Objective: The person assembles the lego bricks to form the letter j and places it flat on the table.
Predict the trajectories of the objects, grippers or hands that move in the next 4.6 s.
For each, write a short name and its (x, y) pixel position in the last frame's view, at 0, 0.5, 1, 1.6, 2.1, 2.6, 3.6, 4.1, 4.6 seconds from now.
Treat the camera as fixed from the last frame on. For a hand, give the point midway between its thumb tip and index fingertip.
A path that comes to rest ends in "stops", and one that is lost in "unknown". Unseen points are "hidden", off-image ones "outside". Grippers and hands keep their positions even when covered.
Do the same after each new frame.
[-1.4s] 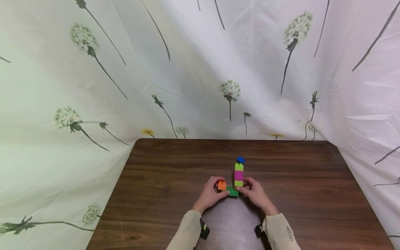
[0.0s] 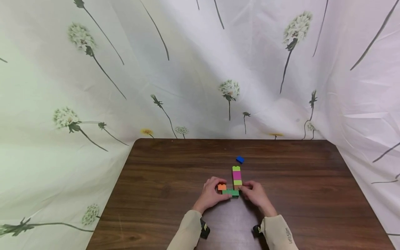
right hand: (233, 186) (233, 187) (233, 188) (240, 175) (237, 159) (235, 159) (231, 158) (232, 157) (236, 157)

